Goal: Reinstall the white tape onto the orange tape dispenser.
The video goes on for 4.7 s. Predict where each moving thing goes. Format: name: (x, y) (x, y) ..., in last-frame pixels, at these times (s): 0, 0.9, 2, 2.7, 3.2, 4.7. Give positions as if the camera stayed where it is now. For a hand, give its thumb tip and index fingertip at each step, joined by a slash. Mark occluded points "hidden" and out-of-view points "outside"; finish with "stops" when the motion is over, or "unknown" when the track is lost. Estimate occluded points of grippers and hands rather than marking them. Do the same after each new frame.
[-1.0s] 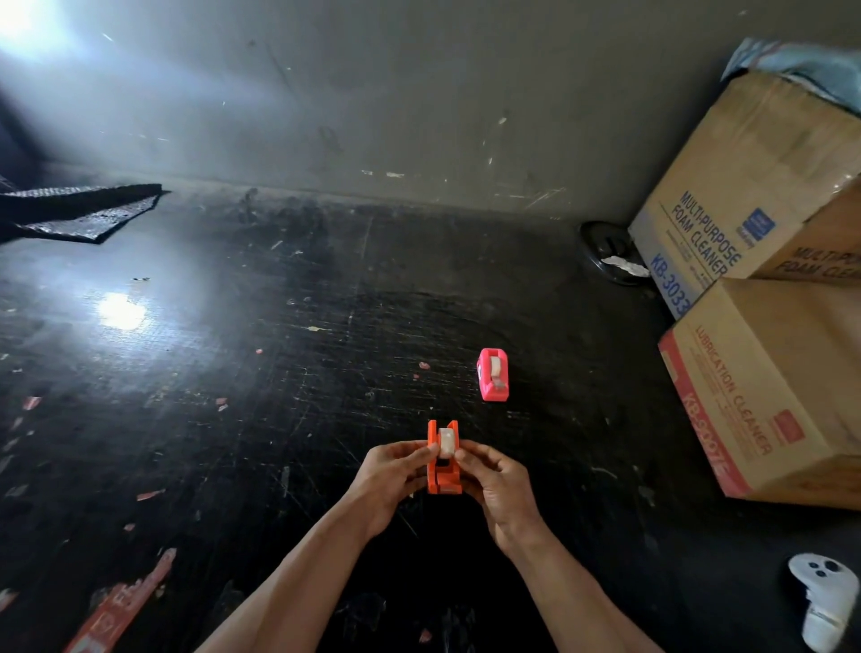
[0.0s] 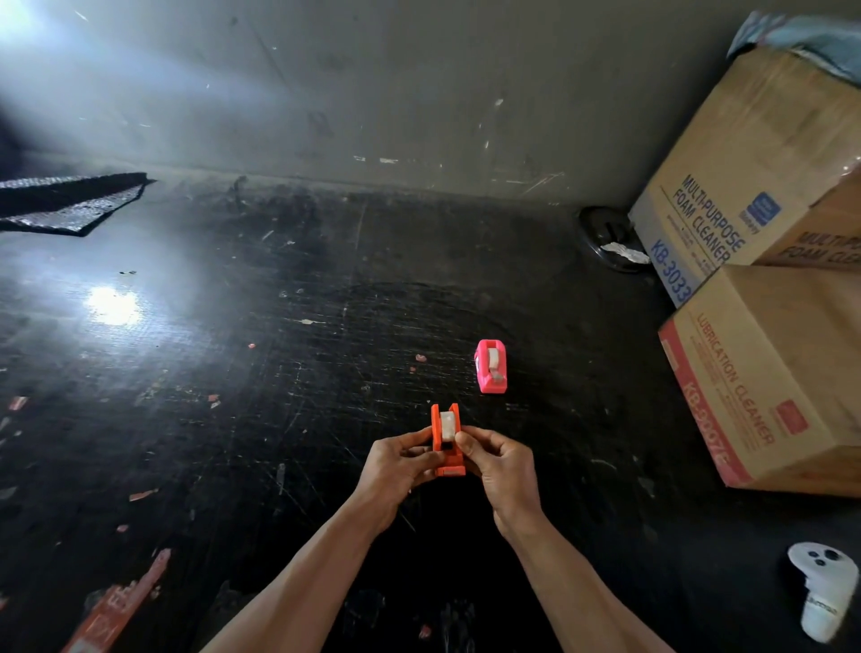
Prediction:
orange tape dispenser with white tape: (447, 440) (446, 427) (435, 408) (440, 413) (441, 418) (448, 388)
left hand: (443, 455)/(443, 430) (443, 444)/(439, 418) (435, 424)/(425, 402) (442, 427)/(431, 407) (437, 433)/(430, 414) (407, 414)/(396, 383)
right hand: (458, 438)/(455, 429) (448, 420)/(450, 422) (446, 444)/(444, 451) (445, 454)/(445, 457) (467, 413)/(466, 410) (437, 382)/(449, 390)

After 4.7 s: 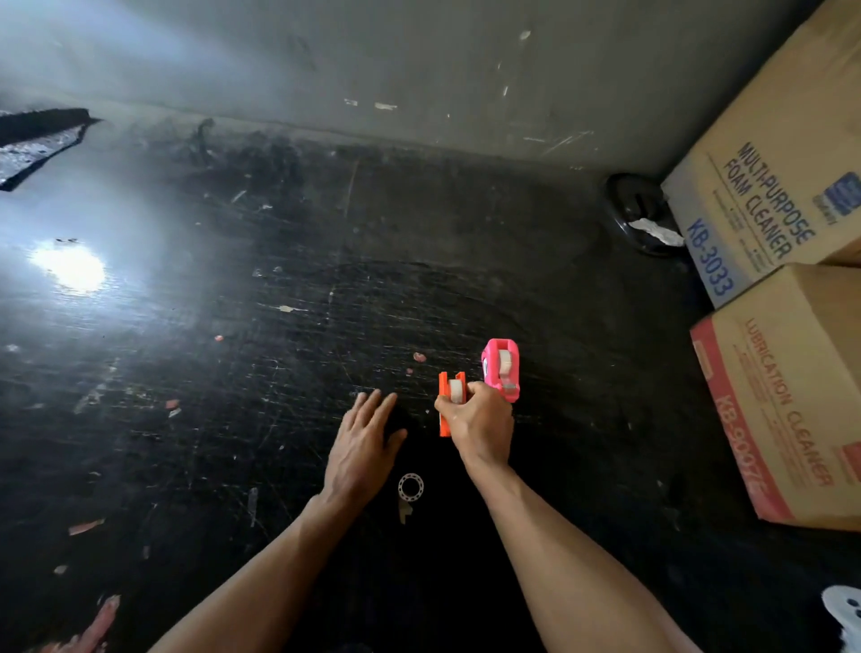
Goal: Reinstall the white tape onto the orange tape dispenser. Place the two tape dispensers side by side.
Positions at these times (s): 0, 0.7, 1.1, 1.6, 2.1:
orange tape dispenser with white tape: (452, 403) (445, 362) stops
small clear tape roll with white core: (410, 487) (410, 487) (410, 487) (410, 487) (443, 466)
small yellowish tape roll: hidden hidden (533, 559) (533, 559) (512, 490)
left hand: (402, 430)/(390, 391) (396, 428)/(376, 392) (378, 449)/(369, 418) (418, 512)/(390, 456) (450, 475)/(440, 447)
right hand: (439, 396)/(453, 405) (434, 357)/(452, 365) (457, 474)/(480, 446) (503, 571)/(545, 534) (497, 496)/(519, 468)

